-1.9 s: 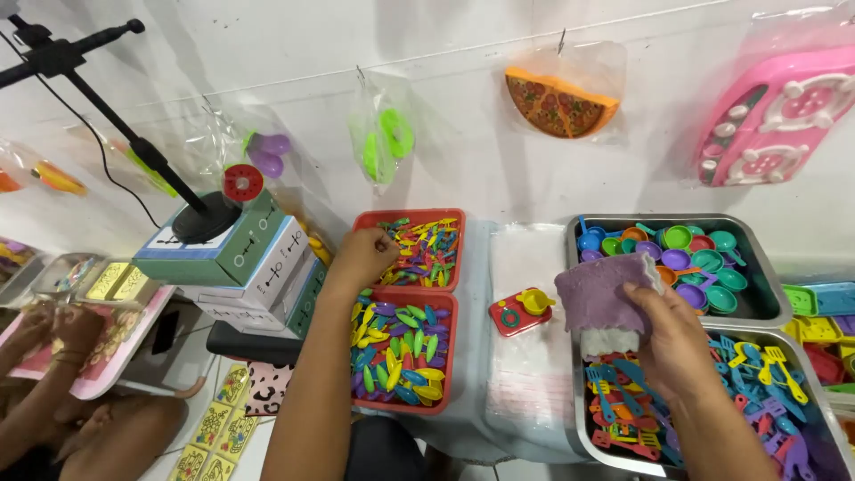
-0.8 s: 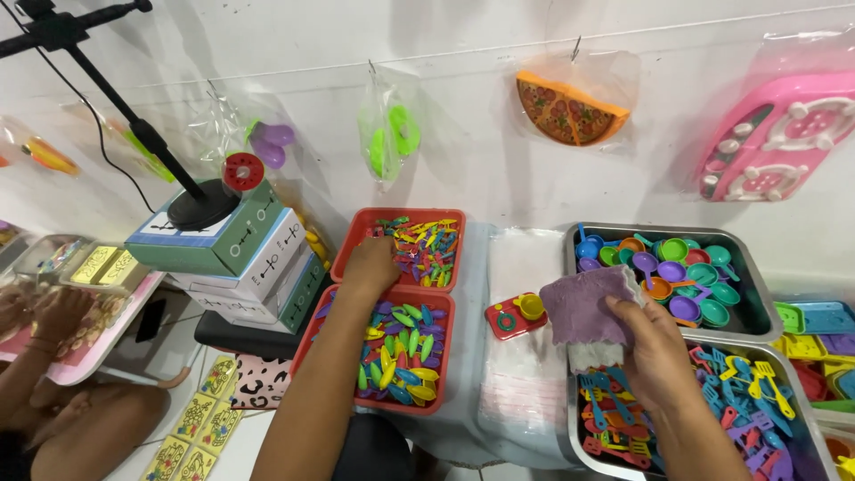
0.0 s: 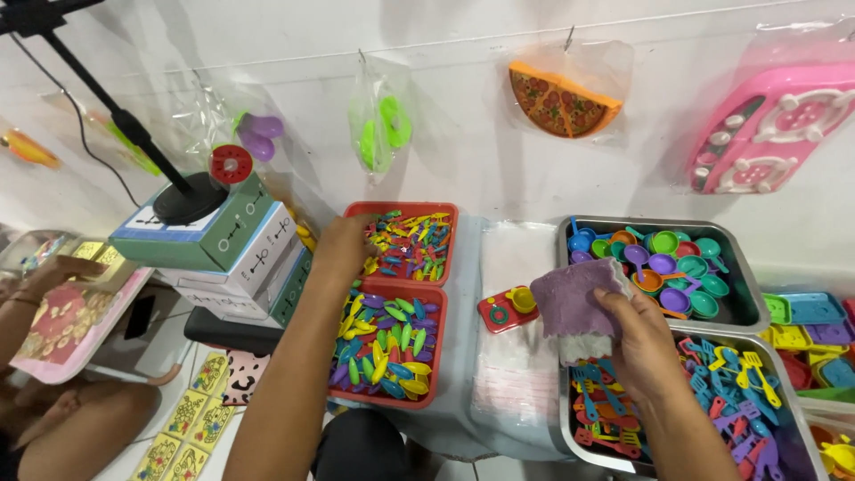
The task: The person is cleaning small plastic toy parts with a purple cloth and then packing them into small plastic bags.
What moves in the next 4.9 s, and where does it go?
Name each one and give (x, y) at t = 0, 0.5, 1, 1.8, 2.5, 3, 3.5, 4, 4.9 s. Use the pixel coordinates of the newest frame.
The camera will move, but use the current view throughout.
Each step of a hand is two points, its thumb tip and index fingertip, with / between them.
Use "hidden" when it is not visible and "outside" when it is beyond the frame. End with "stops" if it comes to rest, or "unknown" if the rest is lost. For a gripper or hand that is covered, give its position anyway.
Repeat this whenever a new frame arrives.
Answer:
purple cloth: (577, 302) (570, 298) (550, 324) (537, 307) (540, 325) (536, 320) (536, 318) (542, 319) (559, 329)
small green plastic toy piece: (414, 243) (538, 292) hidden hidden hidden hidden hidden hidden hidden
left hand: (373, 255)/(374, 220) (545, 297)/(546, 285) (531, 314)/(534, 296) (524, 321)/(526, 309) (527, 322)/(518, 308) (533, 326)/(521, 301) (537, 329)/(525, 299) stops
right hand: (604, 297)/(592, 286) (571, 311)/(580, 303) (556, 327)/(542, 292) (550, 330)/(542, 300) (546, 327)/(543, 310) (557, 337)/(534, 314) (558, 340)/(532, 315) (554, 331)/(544, 312) (559, 330)/(561, 321)

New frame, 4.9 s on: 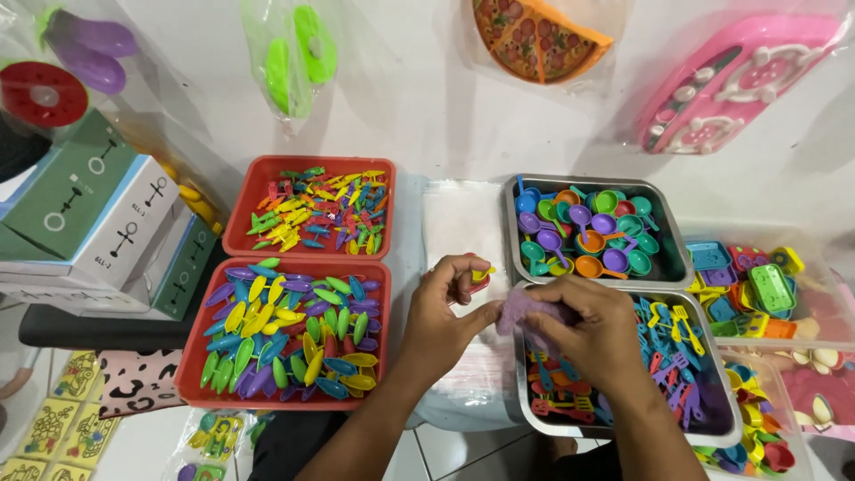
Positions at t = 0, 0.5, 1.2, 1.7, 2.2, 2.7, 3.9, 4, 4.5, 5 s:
purple cloth: (526, 313) (509, 315) (519, 311) (521, 309) (515, 307) (513, 311) (509, 285) (513, 290) (523, 321) (519, 322)
small green plastic toy piece: hidden hidden hidden hidden (482, 290) (487, 292) (492, 279) (494, 282) (518, 310) (514, 315)
left hand: (503, 307)/(486, 270) (496, 301)/(485, 268) (496, 296)/(484, 282) (496, 298)/(504, 286) (492, 305)/(495, 292) (492, 307)/(495, 300) (490, 298)/(480, 275) (495, 302)/(476, 275) (520, 316)/(484, 262) (516, 319)/(481, 258)
right hand: (526, 314)/(529, 303) (514, 306)/(495, 298) (518, 303)/(513, 292) (514, 294)/(511, 293) (501, 356)/(497, 280) (538, 305)/(517, 311) (502, 313)/(496, 274) (516, 319)/(503, 279) (531, 320)/(515, 300) (525, 327)/(512, 306)

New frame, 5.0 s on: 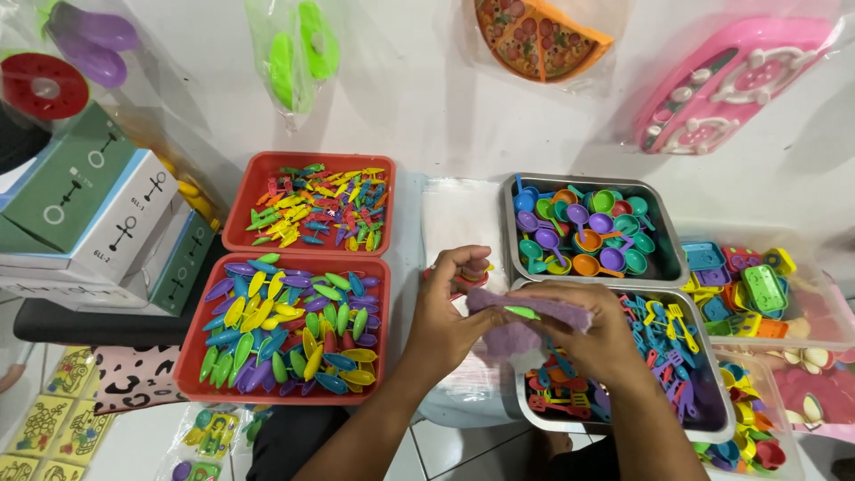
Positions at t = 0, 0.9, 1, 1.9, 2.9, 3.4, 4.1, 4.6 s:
purple cloth: (524, 318) (539, 310) (538, 312) (542, 309) (538, 285) (528, 298) (604, 263) (637, 265)
small green plastic toy piece: (520, 311) (516, 287) (516, 285) (514, 288) (512, 262) (506, 270) (494, 263) (487, 259)
left hand: (521, 315)/(487, 254) (518, 302)/(511, 290) (517, 300)/(509, 289) (517, 298)/(508, 284) (493, 290)/(510, 273) (505, 292)/(515, 287) (462, 258)/(463, 259) (475, 261)/(475, 244)
right hand: (530, 323)/(518, 302) (527, 304)/(528, 300) (522, 305)/(528, 308) (523, 302)/(528, 293) (526, 281)/(523, 267) (513, 290)/(514, 285) (610, 245)/(617, 258) (647, 240)/(651, 253)

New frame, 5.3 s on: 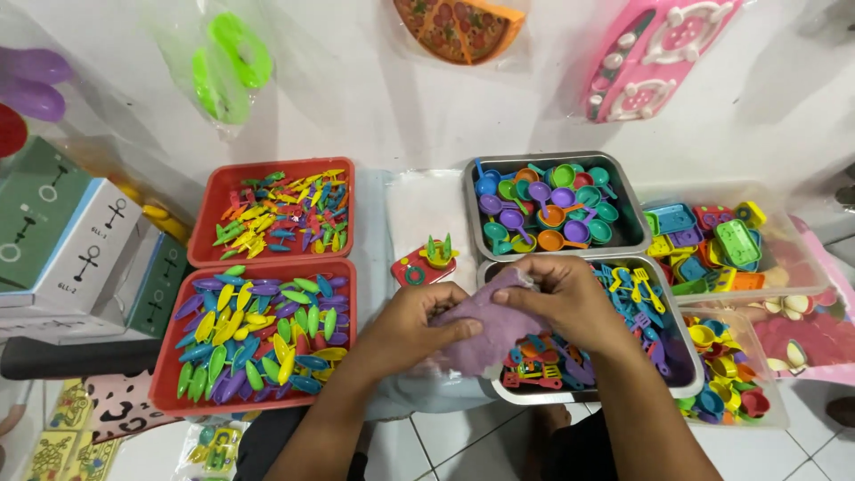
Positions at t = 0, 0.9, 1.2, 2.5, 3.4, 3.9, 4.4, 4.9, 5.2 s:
purple cloth: (489, 325) (325, 247) (315, 242) (353, 250) (356, 249) (355, 250) (383, 252) (448, 305) (459, 323)
orange toy utensil set: hidden hidden hidden hidden (519, 320) (514, 323) (535, 273) (481, 276) (487, 303)
left hand: (474, 335)/(475, 325) (320, 231)/(317, 229) (305, 228)/(303, 228) (350, 251)/(365, 253) (348, 242)/(364, 250) (349, 244)/(364, 246) (375, 243)/(382, 274) (465, 289)/(462, 289) (476, 312)/(468, 318)
right hand: (501, 302)/(501, 293) (539, 311)/(552, 303) (539, 328)/(547, 316) (537, 337)/(527, 318) (547, 271)/(559, 248) (522, 345)/(520, 337) (562, 271)/(557, 262) (498, 292)/(501, 273) (483, 286)/(482, 269)

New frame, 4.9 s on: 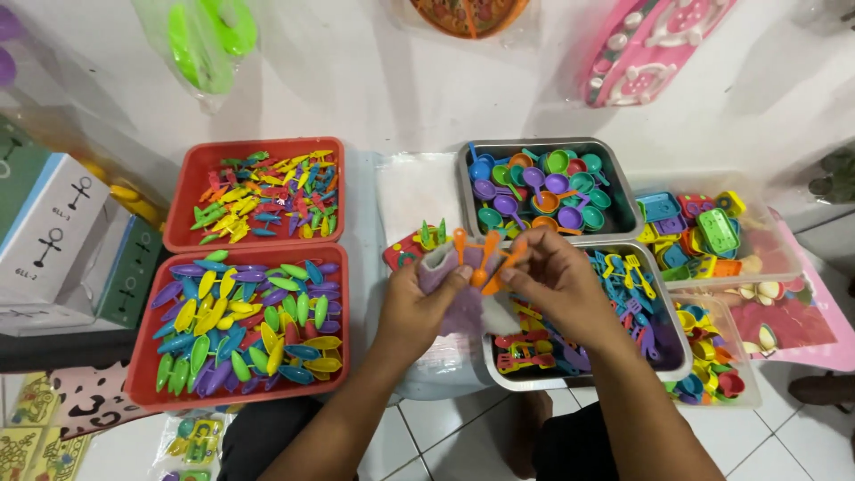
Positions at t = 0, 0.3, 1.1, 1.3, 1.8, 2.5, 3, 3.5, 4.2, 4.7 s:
purple cloth: (454, 290) (464, 309) (477, 308) (470, 306) (466, 304) (463, 306) (451, 295) (434, 285) (449, 278) (449, 283)
orange toy utensil set: (486, 261) (492, 289) (502, 291) (499, 305) (498, 315) (495, 315) (488, 304) (481, 284) (479, 252) (479, 252)
left hand: (472, 273)/(468, 274) (483, 298)/(474, 304) (477, 305)/(492, 286) (478, 304)/(480, 298) (470, 297)/(471, 295) (474, 286)/(460, 302) (462, 278)/(458, 290) (448, 270)/(431, 303) (441, 260)/(443, 284) (416, 267)/(434, 272)
right hand: (504, 277)/(508, 258) (490, 271)/(489, 253) (500, 262)/(501, 250) (497, 270)/(494, 257) (494, 282)/(492, 267) (486, 286)/(472, 267) (485, 276)/(487, 254) (491, 273)/(487, 266) (499, 245)/(503, 241) (496, 245)/(502, 236)

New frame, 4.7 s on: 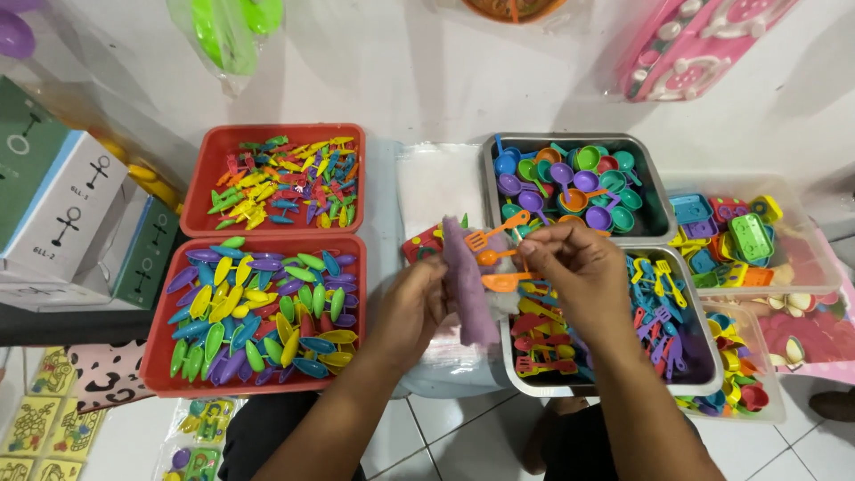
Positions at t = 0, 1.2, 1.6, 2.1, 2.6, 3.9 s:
purple cloth: (468, 285) (458, 280) (457, 293) (460, 291) (454, 274) (463, 275)
orange toy utensil set: (500, 254) (496, 250) (492, 255) (491, 249) (511, 236) (498, 240)
left hand: (435, 267)/(453, 273) (474, 273)/(451, 291) (471, 283)/(455, 286) (476, 285)/(459, 283) (440, 250)/(443, 275) (463, 263)/(431, 254)
right hand: (519, 247)/(525, 238) (490, 278)/(496, 268) (487, 279)/(487, 270) (493, 274)/(490, 262) (538, 243)/(535, 235) (475, 279)/(483, 251)

